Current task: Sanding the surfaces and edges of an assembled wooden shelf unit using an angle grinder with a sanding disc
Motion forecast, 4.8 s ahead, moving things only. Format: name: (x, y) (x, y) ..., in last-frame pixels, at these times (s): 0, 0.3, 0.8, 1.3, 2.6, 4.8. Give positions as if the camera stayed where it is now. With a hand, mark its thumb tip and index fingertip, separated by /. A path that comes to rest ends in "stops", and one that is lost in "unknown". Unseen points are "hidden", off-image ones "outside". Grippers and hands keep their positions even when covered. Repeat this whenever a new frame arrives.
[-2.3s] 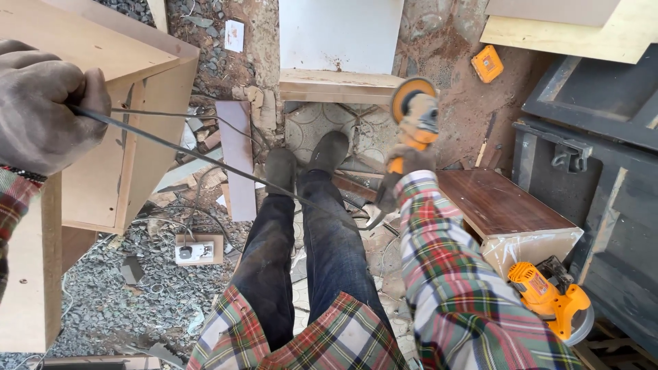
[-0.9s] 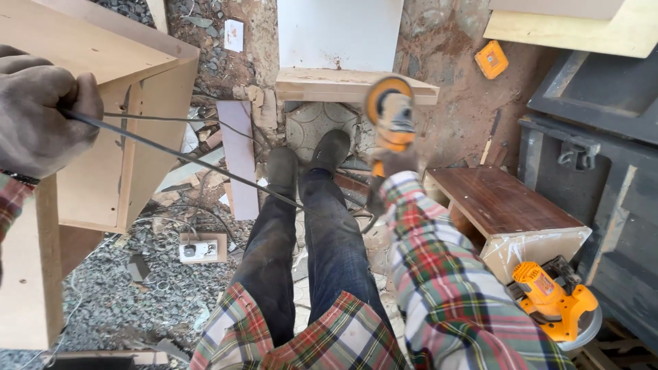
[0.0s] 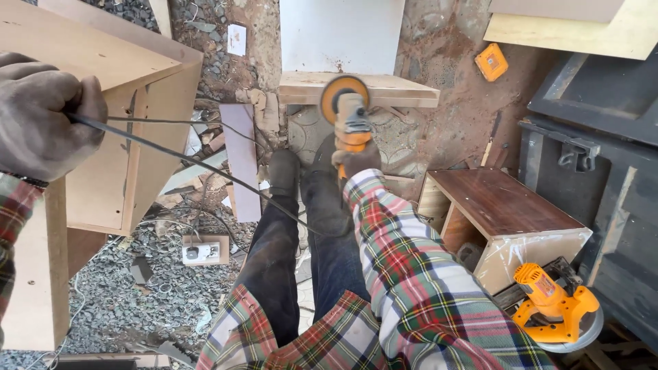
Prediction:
orange angle grinder with sanding disc: (352, 125) (387, 129) (375, 123) (412, 125) (376, 125) (415, 130)
right hand: (339, 162)/(345, 149) (372, 161)/(378, 145) (359, 158)/(367, 147) (386, 160)/(397, 149) (362, 157)/(371, 139) (400, 159)/(395, 162)

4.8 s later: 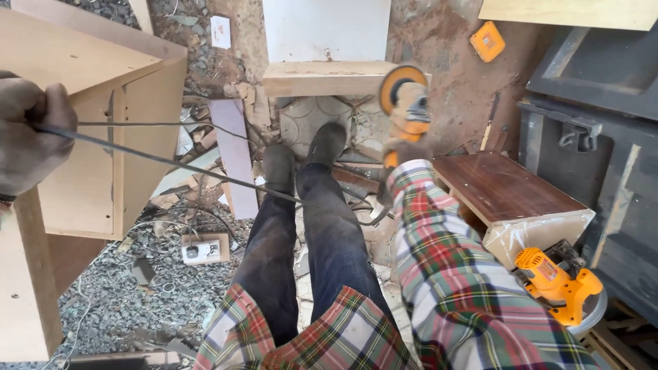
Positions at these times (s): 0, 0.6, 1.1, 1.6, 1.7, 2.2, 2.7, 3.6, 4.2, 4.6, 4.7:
orange angle grinder with sanding disc: (408, 118) (269, 109) (334, 179) (400, 218) (407, 216) (422, 213) (405, 210) (314, 117) (288, 122) (297, 119) (304, 121)
black power cord: (175, 163) (173, 144) (191, 171) (260, 223) stops
left hand: (44, 87)/(8, 132) (36, 79)/outside (111, 162)/(60, 142) (325, 103)/(283, 74) (337, 107)/(305, 74) (391, 118)/(396, 76) (279, 129)/(250, 77) outside outside outside outside
right hand: (394, 148)/(389, 152) (254, 115)/(262, 101) (294, 207)/(302, 186) (384, 216)/(386, 215) (394, 214)/(394, 214) (415, 208)/(415, 205) (395, 207)/(398, 200) (311, 152)/(322, 132) (289, 155)/(300, 136) (295, 151)/(308, 130) (295, 154)/(314, 132)

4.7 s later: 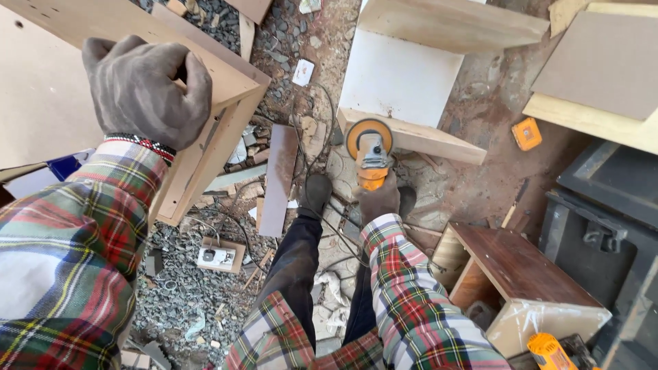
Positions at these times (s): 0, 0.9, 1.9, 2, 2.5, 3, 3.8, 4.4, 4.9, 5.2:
orange angle grinder with sanding disc: (372, 164) (383, 159) (373, 162) (392, 173) (350, 160) (378, 159) (368, 164) (434, 172) (429, 171) (368, 155)
left hand: (190, 58)/(179, 95) (189, 54)/(176, 96) (190, 53)/(170, 95) (191, 54)/(172, 95) (187, 52)/(167, 94) (193, 57)/(176, 96) (192, 55)/(180, 93) (191, 57)/(173, 98) (172, 44)/(172, 80) (191, 64)/(158, 70)
right hand: (358, 190)/(378, 175) (360, 187)/(380, 170) (357, 189)/(373, 174) (372, 194)/(390, 174) (335, 187)/(344, 168) (353, 188)/(365, 174) (357, 201)/(370, 184) (403, 219)/(400, 208) (403, 189)/(405, 191) (348, 184)/(359, 166)

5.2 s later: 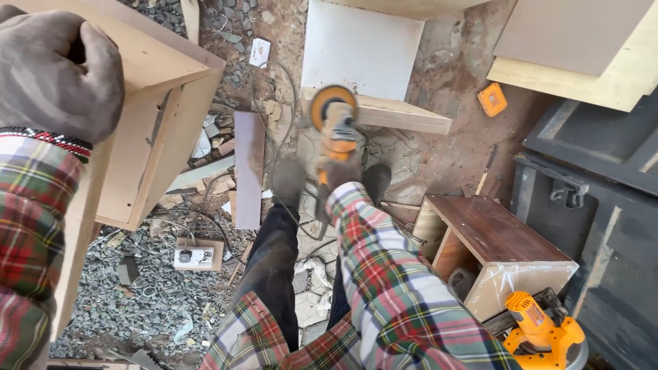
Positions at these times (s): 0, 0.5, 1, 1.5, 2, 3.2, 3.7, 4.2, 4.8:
orange angle grinder with sanding disc: (337, 136) (338, 135) (330, 131) (384, 160) (449, 161) (414, 148) (470, 171) (395, 142) (282, 140)
left hand: (114, 42)/(69, 50) (106, 32)/(80, 82) (86, 23)/(101, 69) (65, 24)/(91, 51) unknown
right hand: (319, 168)/(330, 148) (320, 166)/(330, 143) (325, 164)/(332, 147) (370, 190)/(378, 168) (423, 177)/(435, 169) (391, 175)/(401, 157) (442, 180)/(456, 177) (370, 168)/(388, 154) (274, 182)/(278, 170)

